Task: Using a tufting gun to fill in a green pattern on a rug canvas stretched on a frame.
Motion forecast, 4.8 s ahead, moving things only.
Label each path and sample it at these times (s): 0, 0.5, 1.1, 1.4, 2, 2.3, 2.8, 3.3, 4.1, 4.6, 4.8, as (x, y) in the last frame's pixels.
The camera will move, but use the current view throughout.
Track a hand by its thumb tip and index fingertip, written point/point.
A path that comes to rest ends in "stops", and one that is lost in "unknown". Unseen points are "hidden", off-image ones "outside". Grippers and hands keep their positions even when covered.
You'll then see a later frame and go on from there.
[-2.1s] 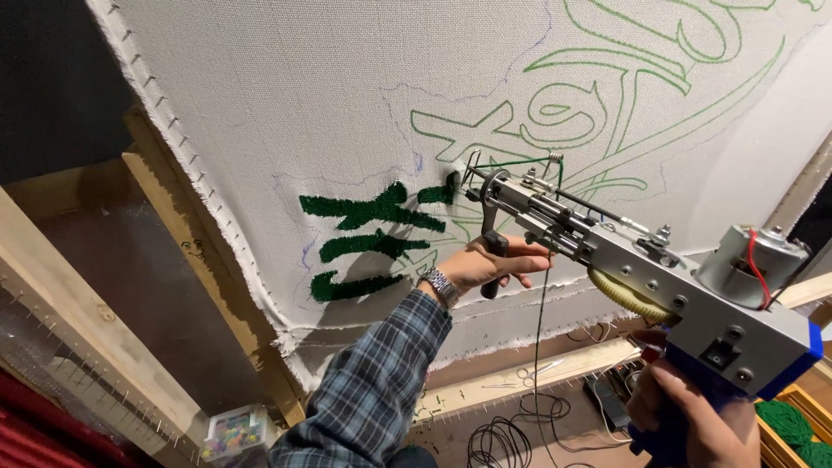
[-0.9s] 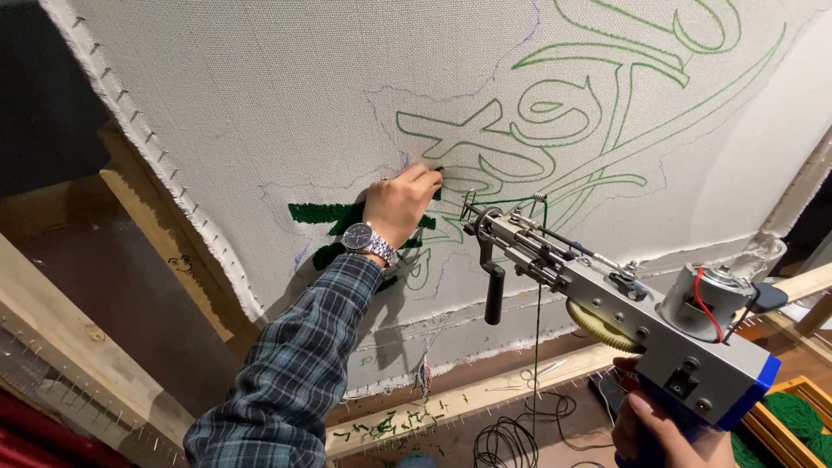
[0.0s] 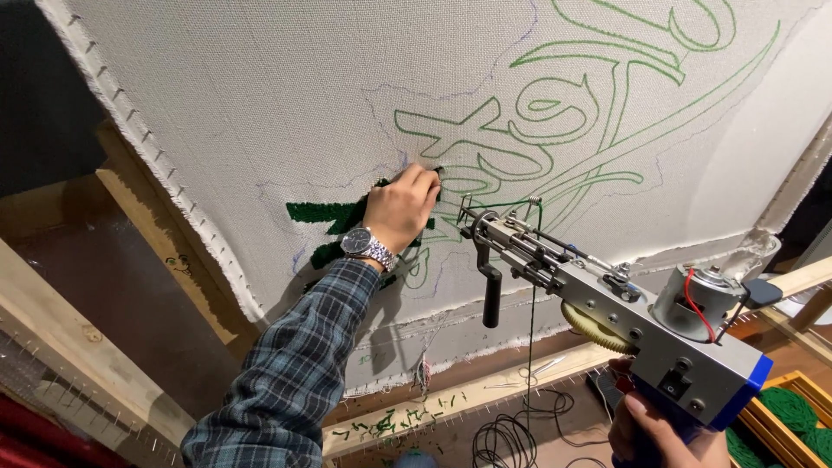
silver and blue tufting gun: (630, 317) (633, 320) (633, 320) (628, 318) (622, 313) (617, 311) (615, 308) (607, 300) (552, 269) (537, 261) (535, 258)
left hand: (440, 189)/(437, 186) (440, 203)/(436, 192) (425, 199)/(426, 198) (429, 219)/(438, 216) (502, 302)/(509, 271) (521, 298)/(521, 300) (517, 302)/(519, 303) (510, 301)/(506, 296) (489, 254)/(486, 255) (488, 243)/(474, 244) (486, 241)/(474, 241)
right hand: (627, 400)/(621, 377) (629, 403)/(618, 378) (629, 400)/(624, 384) (625, 398)/(612, 375) (622, 394)/(617, 380) (619, 396)/(609, 369) (620, 389)/(609, 367) (610, 381)/(594, 348) (553, 341)/(556, 327) (527, 323)/(537, 309) (524, 320)/(545, 310)

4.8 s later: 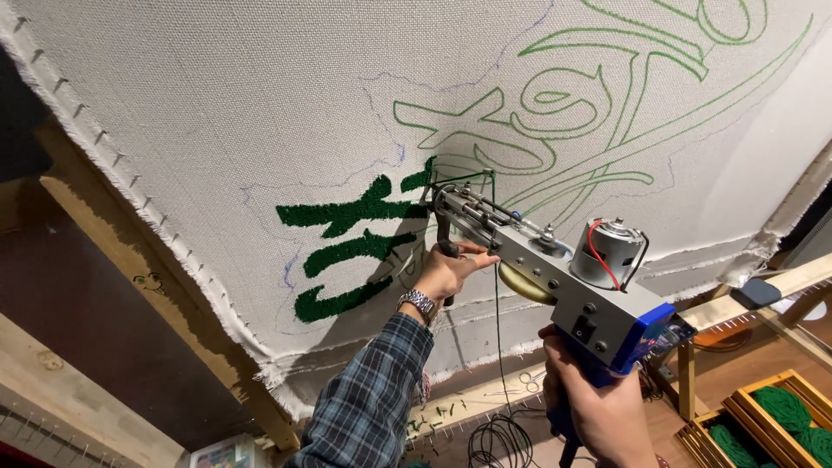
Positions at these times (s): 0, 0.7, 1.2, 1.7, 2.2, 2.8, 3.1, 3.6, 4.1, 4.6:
silver and blue tufting gun: (556, 279) (558, 278) (564, 277) (558, 281) (559, 274) (566, 272) (568, 261) (618, 283) (729, 321) (685, 325)
left hand: (498, 256)/(483, 254) (497, 255)/(482, 262) (503, 244)/(486, 245) (492, 245)/(473, 252) (497, 235)/(492, 238) (496, 239)/(490, 245) (499, 228)/(490, 234) (530, 258)/(519, 258) (590, 287)/(594, 286) (568, 292)/(564, 305)
right hand: (552, 360)/(572, 344) (552, 354)/(549, 343) (558, 355)/(551, 340) (561, 355)/(552, 339) (561, 362)/(556, 329) (556, 349)/(550, 336) (556, 336)/(553, 327) (615, 366)/(600, 342) (736, 418)/(688, 373) (697, 421)/(668, 394)

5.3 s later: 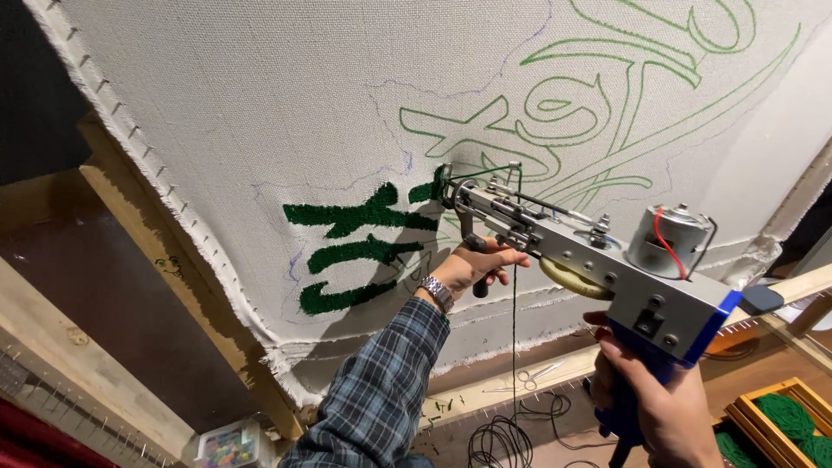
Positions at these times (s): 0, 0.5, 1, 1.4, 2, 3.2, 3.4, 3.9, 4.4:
silver and blue tufting gun: (606, 272) (550, 260) (556, 251) (579, 256) (684, 287) (708, 323) (711, 328) (710, 336) (701, 348)
left hand: (523, 255)/(525, 261) (492, 232)/(489, 238) (497, 221)/(496, 231) (508, 234)/(498, 238) (570, 257)/(576, 267) (494, 235)/(494, 221) (467, 187)/(458, 171) (480, 201)/(480, 191) (457, 197)/(447, 187)
right hand: (607, 343)/(595, 334) (552, 338)/(555, 310) (556, 326)/(553, 304) (573, 330)/(567, 309) (688, 376)/(657, 340) (709, 404)/(672, 362) (707, 407)/(676, 367) (706, 415)/(674, 371) (699, 426)/(662, 392)

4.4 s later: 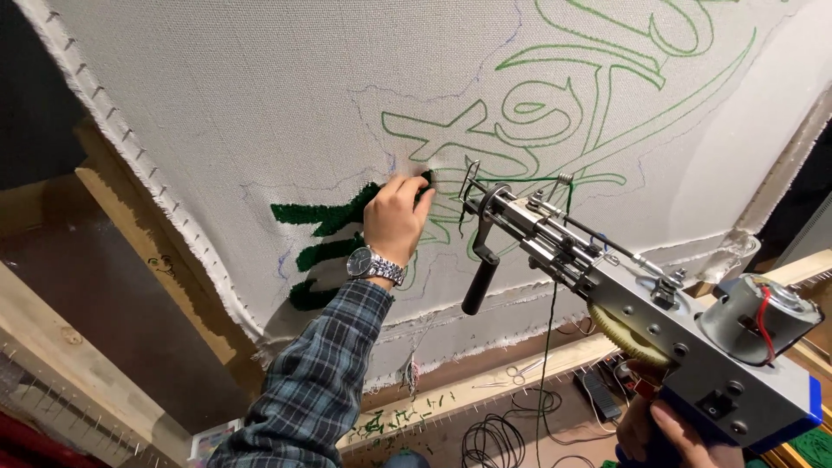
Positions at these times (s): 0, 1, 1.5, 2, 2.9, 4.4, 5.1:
silver and blue tufting gun: (660, 325) (630, 333) (623, 331) (602, 331) (598, 324) (530, 265) (529, 254)
left hand: (434, 192)/(425, 182) (511, 305)/(518, 281) (520, 311)/(525, 307) (517, 308)/(514, 302) (507, 299)/(509, 294) (471, 247)/(475, 253) (468, 234)/(465, 237)
right hand: (659, 397)/(626, 369) (631, 406)/(617, 380) (626, 400)/(606, 378) (601, 398)/(592, 374) (591, 385)/(579, 365) (520, 314)/(516, 305) (515, 305)/(512, 305)

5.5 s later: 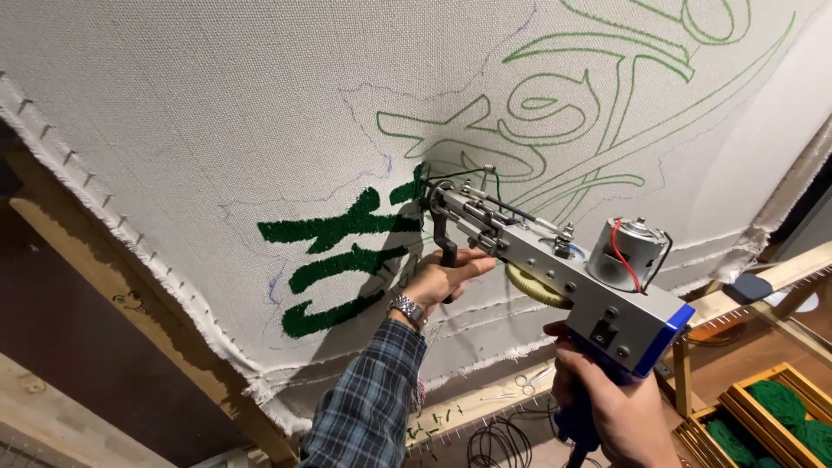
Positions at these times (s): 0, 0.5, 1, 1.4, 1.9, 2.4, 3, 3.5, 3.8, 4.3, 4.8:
silver and blue tufting gun: (568, 283) (636, 317) (678, 346) (691, 354) (706, 356) (697, 364) (661, 352) (649, 344) (641, 336) (623, 325) (562, 292)
left hand: (488, 263)/(483, 261) (538, 295)/(524, 287) (561, 308)/(543, 304) (568, 315)/(568, 319) (462, 252)/(503, 248) (485, 304)/(505, 275) (553, 322)/(547, 321) (540, 324)/(533, 324) (531, 324)/(522, 324) (532, 316)/(525, 308) (502, 274)/(496, 276)
right hand: (561, 349)/(557, 350) (646, 405)/(638, 397) (693, 444)/(656, 396) (698, 448)/(662, 405) (703, 442)/(666, 402) (698, 448)/(659, 409) (674, 448)/(657, 423) (659, 435)/(647, 417) (649, 425)/(633, 413) (628, 408)/(632, 409) (565, 374)/(565, 365)

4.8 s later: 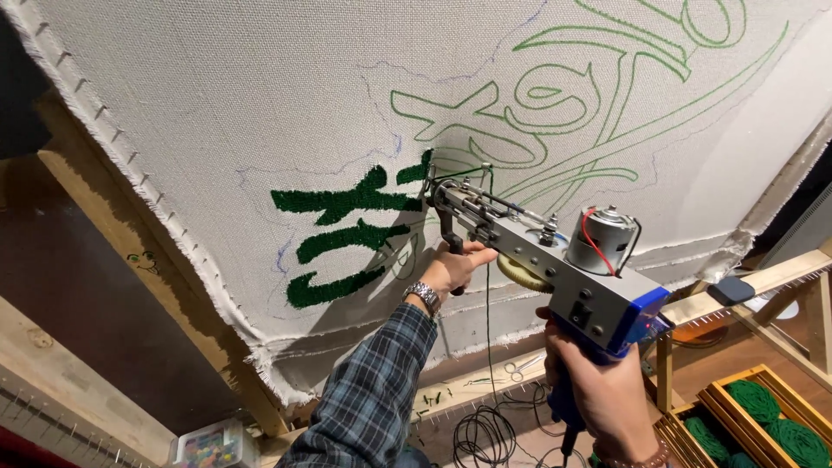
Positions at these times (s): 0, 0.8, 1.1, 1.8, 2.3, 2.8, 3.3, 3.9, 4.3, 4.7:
silver and blue tufting gun: (553, 268) (551, 253) (556, 250) (635, 305) (666, 324) (630, 310) (597, 291) (544, 266) (550, 258) (555, 253)
left hand: (496, 252)/(491, 256) (495, 234)/(486, 240) (495, 231)/(485, 236) (546, 283)/(545, 286) (565, 303)/(563, 293) (542, 297)/(537, 293) (524, 276)/(522, 276) (494, 245)/(483, 254) (499, 240)/(495, 251) (496, 233)/(499, 241)
right hand: (551, 337)/(551, 330) (544, 314)/(534, 310) (547, 311)/(538, 307) (636, 386)/(628, 373) (671, 405)/(646, 382) (631, 385)/(620, 381) (595, 366)/(594, 364) (540, 338)/(556, 332) (546, 325)/(545, 326) (547, 316)/(542, 314)

